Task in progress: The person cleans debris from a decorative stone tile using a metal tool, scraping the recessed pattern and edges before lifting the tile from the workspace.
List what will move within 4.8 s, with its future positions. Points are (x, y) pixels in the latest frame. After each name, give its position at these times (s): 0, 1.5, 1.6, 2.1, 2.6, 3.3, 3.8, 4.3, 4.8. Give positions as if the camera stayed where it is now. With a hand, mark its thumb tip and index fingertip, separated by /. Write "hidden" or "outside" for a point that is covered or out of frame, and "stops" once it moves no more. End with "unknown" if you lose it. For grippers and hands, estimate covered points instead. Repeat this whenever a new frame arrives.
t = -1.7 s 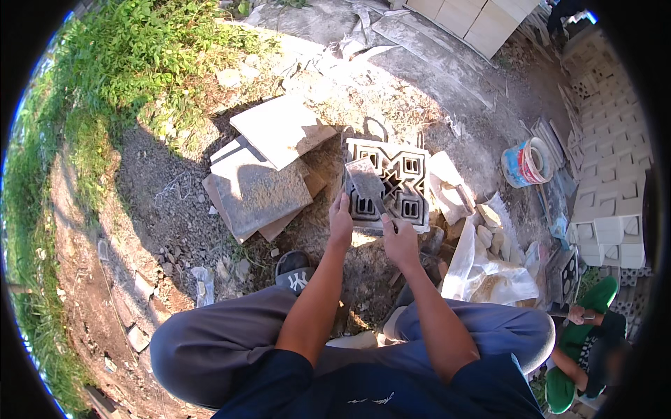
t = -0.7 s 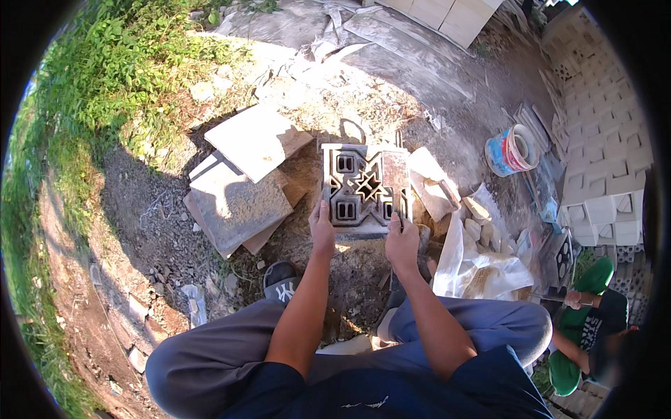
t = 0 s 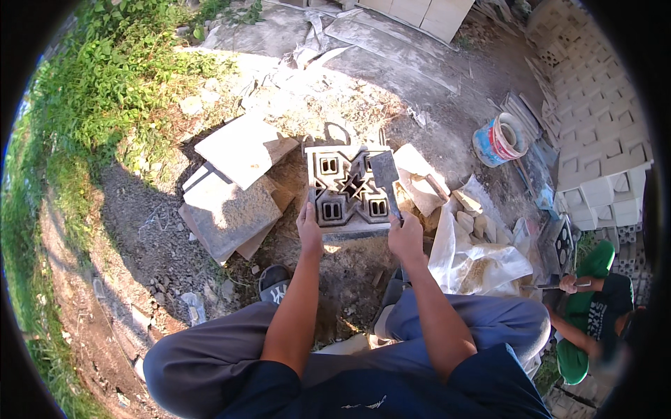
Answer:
flat-bladed metal scraper with long handle: (388, 184) (404, 198) (403, 197) (403, 206) (394, 205) (344, 212) (349, 221) (351, 223) (356, 209)
right hand: (394, 216)/(397, 219) (408, 238)/(411, 228) (413, 235)/(415, 224) (412, 241)/(415, 230) (406, 242)/(408, 230) (367, 244)/(366, 229) (370, 257)/(371, 244) (376, 256)/(376, 243) (379, 244)/(379, 230)

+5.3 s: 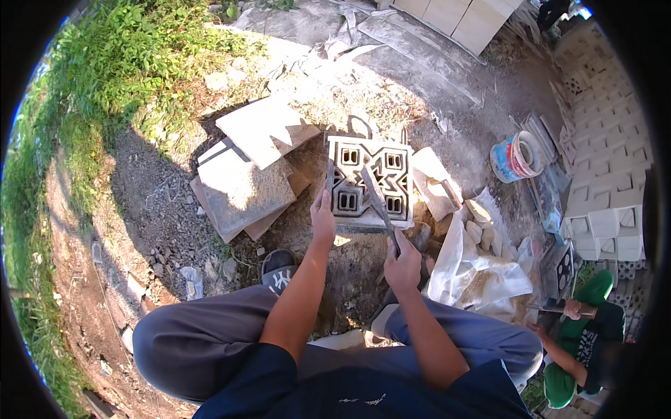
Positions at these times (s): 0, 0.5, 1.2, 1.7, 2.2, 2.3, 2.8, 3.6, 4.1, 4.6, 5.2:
flat-bladed metal scraper with long handle: (379, 203) (378, 205) (391, 188) (396, 194) (377, 205) (387, 207) (351, 183) (360, 188) (362, 191) (366, 192) (393, 192)
right hand: (393, 241)/(396, 227) (393, 240)/(396, 228) (398, 232)/(403, 217) (401, 231)/(405, 221) (387, 236)/(383, 242) (387, 239)/(382, 249) (368, 210)/(366, 224) (369, 217)/(367, 236) (371, 221)/(369, 236) (377, 219)/(375, 238) (402, 221)/(398, 236)

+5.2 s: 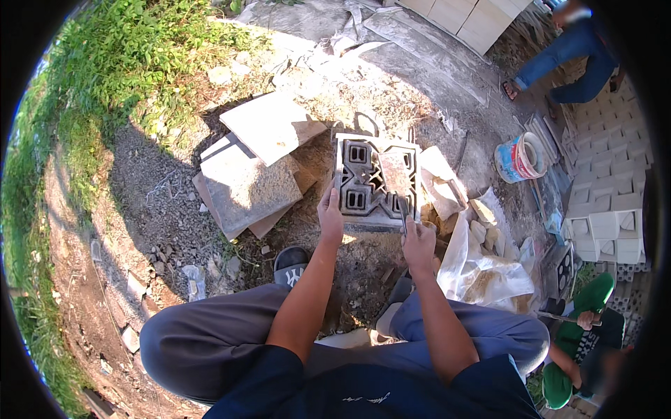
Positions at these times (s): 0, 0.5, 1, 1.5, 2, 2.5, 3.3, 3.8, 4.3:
flat-bladed metal scraper with long handle: (399, 191) (434, 235) (429, 223) stops
thin metal rod: (461, 151) (461, 151) (461, 151) (461, 151) (470, 151) (417, 148) (406, 173) (425, 166) (404, 167)
left hand: (334, 189)/(339, 179) (349, 192)/(340, 172) (370, 189)/(365, 159) (364, 181)/(357, 160) (362, 181)/(353, 158) (347, 168)/(351, 159) (352, 188)/(364, 174) (353, 193)/(368, 177) (372, 194)/(375, 179)
right hand: (407, 220)/(403, 235) (438, 242)/(439, 249) (464, 203)/(463, 204) (451, 168)/(455, 176) (468, 158)/(466, 161) (430, 148)/(429, 165) (419, 153)/(416, 170) (441, 147)/(426, 158) (415, 151)/(411, 176)

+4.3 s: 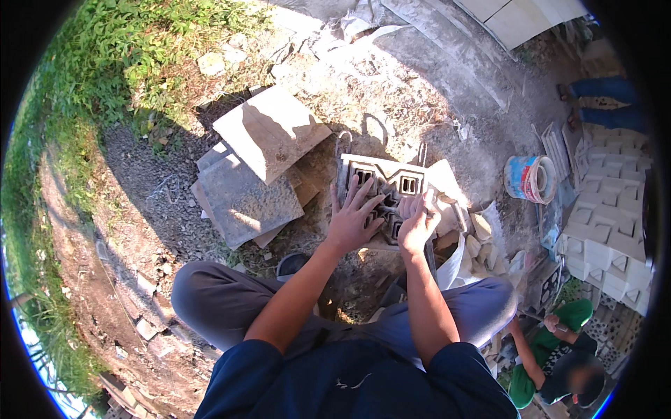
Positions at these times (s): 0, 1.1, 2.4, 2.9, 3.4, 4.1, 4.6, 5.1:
thin metal rod: (409, 212) (395, 235) (395, 237) (395, 236) (393, 232) (386, 239) stops
left hand: (374, 217)/(379, 201) (341, 182)/(339, 182) (348, 193)/(340, 196) (347, 194)/(339, 197) (336, 192)/(335, 200) (358, 234)/(364, 243) (382, 229)/(381, 239) (384, 228)/(387, 236)
right hand: (424, 194)/(415, 217) (395, 231)/(398, 240) (394, 231)/(401, 236) (393, 228)/(400, 235) (389, 228)/(398, 228) (379, 234)/(391, 233) stops

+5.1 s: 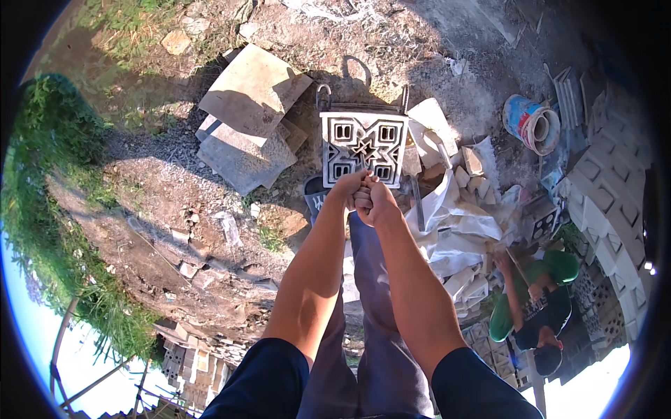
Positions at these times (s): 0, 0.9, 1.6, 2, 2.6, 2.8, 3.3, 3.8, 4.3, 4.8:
left hand: (369, 168)/(369, 179) (368, 172)/(371, 178) (369, 171)/(373, 179) (371, 175)/(369, 175) (372, 177)/(367, 176) (374, 175)/(365, 176) (374, 174)/(365, 176) (362, 171)/(362, 170) (365, 173)/(368, 179) (357, 202)/(363, 213)
right hand: (366, 175)/(371, 180) (365, 178)/(373, 177) (368, 181)/(373, 183) (408, 144)/(424, 141) (386, 141)/(395, 124) (386, 142)/(395, 124) (387, 143)/(397, 125) (403, 150)/(403, 148) (401, 156)/(404, 154) (363, 164)/(357, 168)

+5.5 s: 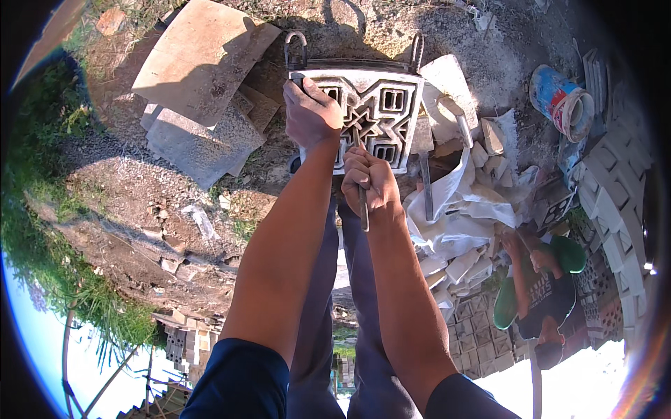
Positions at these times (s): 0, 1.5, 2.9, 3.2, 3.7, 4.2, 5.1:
thin metal rod: (361, 182) (396, 172) (378, 183) (367, 204) (378, 203) (385, 202) (391, 201)
left hand: (306, 80)/(295, 85) (315, 130)/(290, 120) (345, 163)/(318, 128) (342, 138)/(321, 105) (351, 149)/(351, 130) (379, 155)/(392, 167) (388, 165)/(384, 166)
right hand: (358, 146)/(363, 152) (370, 154)/(361, 154) (372, 181)/(380, 170) (375, 181)/(363, 185) (380, 185)/(379, 193) (381, 192)/(386, 198) (389, 189)/(393, 192)

